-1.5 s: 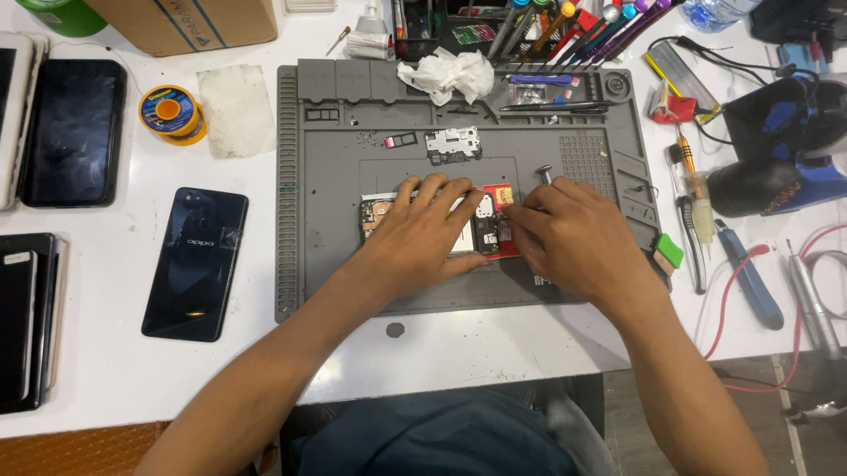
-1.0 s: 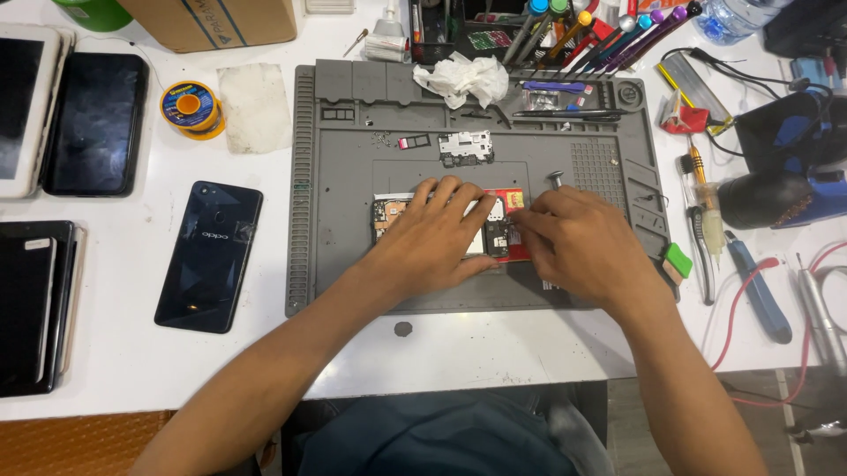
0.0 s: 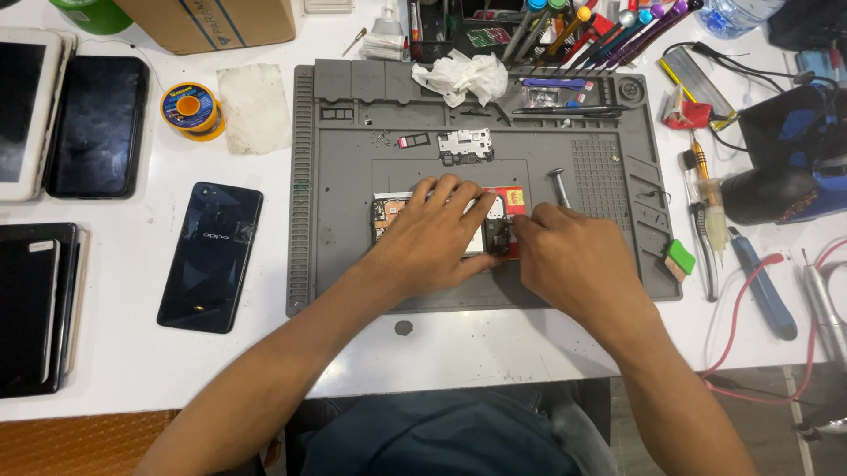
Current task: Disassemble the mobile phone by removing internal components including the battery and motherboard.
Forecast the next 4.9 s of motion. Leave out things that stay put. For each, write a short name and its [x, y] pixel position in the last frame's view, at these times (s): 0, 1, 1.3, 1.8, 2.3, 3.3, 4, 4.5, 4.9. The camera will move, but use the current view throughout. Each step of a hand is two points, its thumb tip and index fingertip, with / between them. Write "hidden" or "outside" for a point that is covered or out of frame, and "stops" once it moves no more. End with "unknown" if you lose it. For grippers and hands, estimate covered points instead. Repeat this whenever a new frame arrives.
red precision screwdriver: hidden hidden hidden hidden [573, 220] [546, 282] [527, 311] [544, 274] [536, 302]
left hand: [491, 261]/[489, 205] [493, 262]/[492, 192] [493, 263]/[479, 195] [500, 263]/[472, 197] [510, 230]/[508, 227] [490, 263]/[488, 203] [495, 256]/[490, 198] stops
right hand: [524, 243]/[527, 232] [537, 232]/[528, 208] [542, 200]/[520, 192] [514, 178]/[496, 188] [560, 238]/[565, 214] [513, 269]/[513, 268] [521, 297]/[513, 288] [532, 273]/[521, 269] [523, 297]/[518, 277]

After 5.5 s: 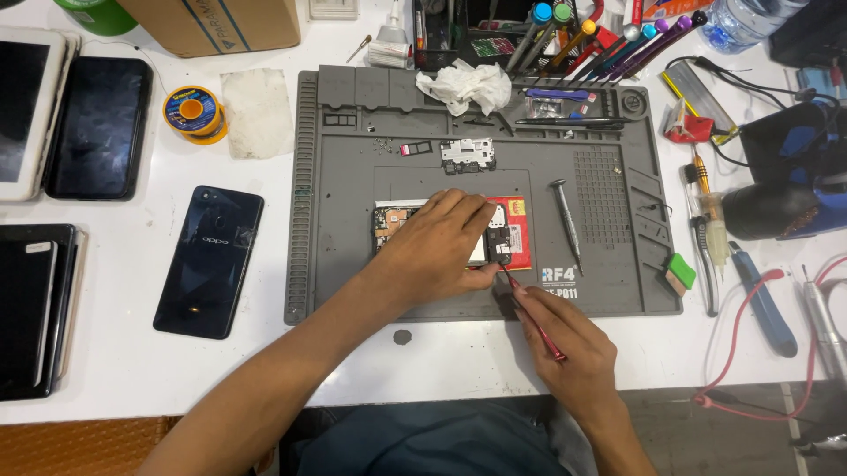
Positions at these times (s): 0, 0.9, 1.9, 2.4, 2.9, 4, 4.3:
red precision screwdriver: [535, 319] [616, 266] [573, 247] [573, 250] [574, 250] [603, 257] [603, 257]
black speaker module: [498, 237] [500, 240] [456, 170] [329, 154] [339, 173] [330, 167] [330, 167]
left hand: [496, 265]/[492, 211] [501, 267]/[499, 199] [431, 161]/[441, 155] [307, 136]/[312, 130] [336, 148]/[325, 122] [316, 194]/[323, 167] [303, 173]/[316, 175]
right hand: [524, 312]/[519, 295] [607, 258]/[617, 233] [560, 260]/[574, 240] [559, 259]/[573, 241] [567, 261]/[569, 242] [599, 262]/[597, 242] [596, 259]/[597, 242]

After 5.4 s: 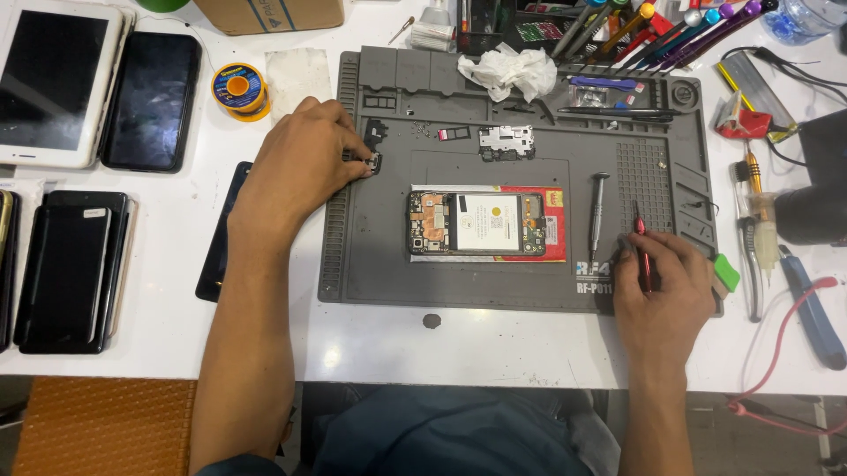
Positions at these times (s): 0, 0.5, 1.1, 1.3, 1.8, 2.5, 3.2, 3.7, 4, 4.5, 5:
green-handled pry tool: [725, 275] [725, 275] [725, 275] [725, 275] [725, 275] [725, 275] [725, 275] [725, 275] [725, 275] [701, 263] [675, 250]
left hand: [366, 171]/[367, 157] [316, 137]/[332, 142] [341, 168]/[343, 173] [346, 187]/[364, 178] [428, 200]/[419, 206] [448, 213]/[450, 183] [380, 162]/[366, 118] [463, 263]/[462, 191] [464, 261]/[451, 193] [467, 261]/[465, 193] [472, 260]/[471, 197]
right hand: [631, 252]/[635, 237] [643, 252]/[648, 235] [640, 251]/[641, 239] [641, 250]/[643, 238] [636, 260]/[648, 256] [664, 231]/[654, 239] [609, 170]/[630, 200] [624, 170]/[627, 172] [608, 173]/[610, 172] [728, 225]/[728, 215] [678, 238]/[678, 228]

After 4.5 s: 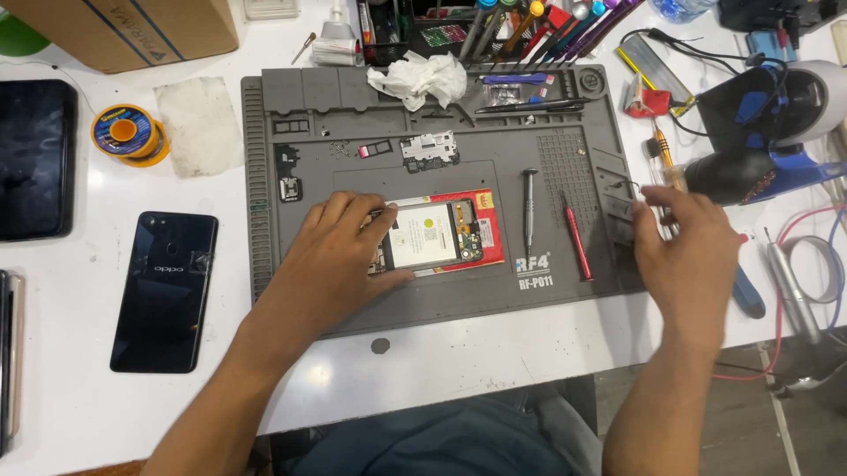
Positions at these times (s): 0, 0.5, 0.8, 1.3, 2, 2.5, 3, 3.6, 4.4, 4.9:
green-handled pry tool: [624, 245] [600, 238] [436, 253] [427, 257] [428, 253] [426, 259] [433, 279] [434, 250] [502, 268] [502, 269]
white phone battery: [422, 234] [422, 234] [422, 234] [422, 234] [422, 234] [422, 234] [422, 234] [425, 223] [430, 223] [561, 225]
opened phone chassis: [413, 237] [409, 238] [405, 240] [404, 240] [402, 241] [403, 241] [405, 242] [401, 252] stops
left hand: [405, 279]/[391, 211] [409, 278]/[396, 214] [407, 275]/[396, 215] [402, 280]/[393, 221] [400, 277]/[395, 219] [400, 278]/[395, 219] [405, 276]/[398, 217] [405, 278]/[398, 209] [394, 226]/[415, 210] [490, 204]/[543, 183]
right hand: [643, 205]/[643, 195] [600, 225]/[599, 215] [454, 258]/[428, 242] [443, 263]/[421, 249] [442, 261]/[421, 244] [441, 271]/[420, 255] [435, 288]/[432, 295] [432, 252]/[438, 260] [507, 287]/[511, 256] [577, 240]/[585, 192]

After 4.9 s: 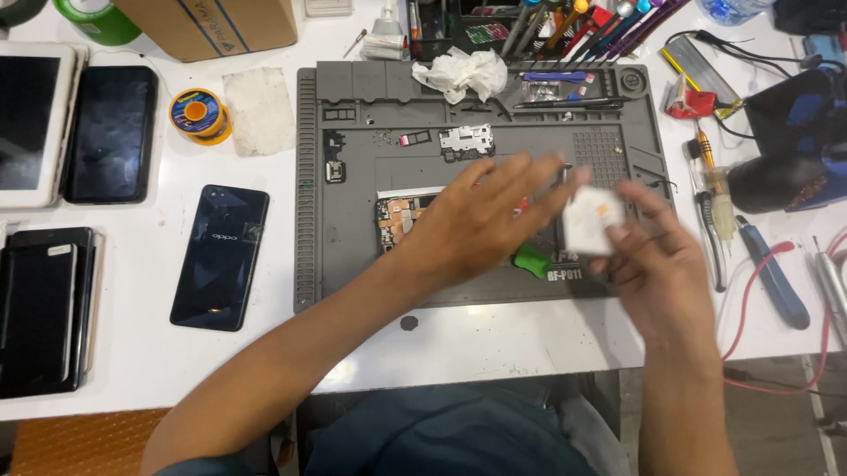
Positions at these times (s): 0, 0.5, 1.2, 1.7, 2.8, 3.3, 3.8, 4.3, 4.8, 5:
white phone battery: [593, 219] [606, 147] [586, 153] stops
silver precision screwdriver: [551, 205] [551, 205] [551, 205] [561, 235] [564, 199] stops
left hand: [524, 195]/[578, 173] [574, 201]/[560, 196] [439, 252]/[427, 181] [418, 271]/[415, 199] [414, 275]/[410, 197] [416, 269]/[413, 205] stops
right hand: [608, 234]/[619, 189] [619, 150]/[634, 118] [565, 165]/[595, 144] [569, 190]/[592, 214] [605, 192]/[604, 192] [504, 238]/[513, 215] [497, 235]/[502, 229] [535, 217]/[528, 219] [494, 241]/[505, 231] [498, 244]/[509, 231]

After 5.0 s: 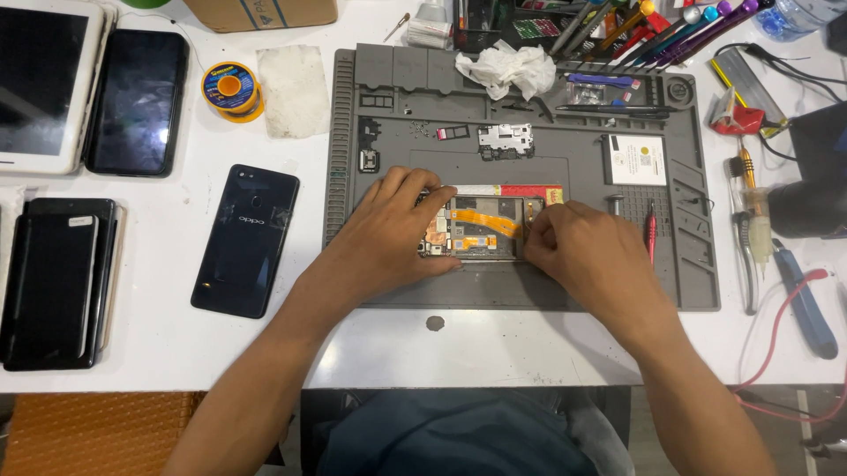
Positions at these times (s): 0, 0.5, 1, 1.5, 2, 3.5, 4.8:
left hand: [448, 265]/[449, 198] [450, 265]/[451, 199] [455, 268]/[453, 195] [451, 267]/[451, 200] [449, 266]/[453, 201] [442, 275]/[442, 184] [415, 268]/[414, 194]
right hand: [533, 245]/[543, 233] [533, 246]/[547, 234] [548, 237]/[539, 227] [537, 246]/[551, 232] [537, 253]/[553, 235] [592, 187]/[601, 188] [492, 261]/[467, 229]

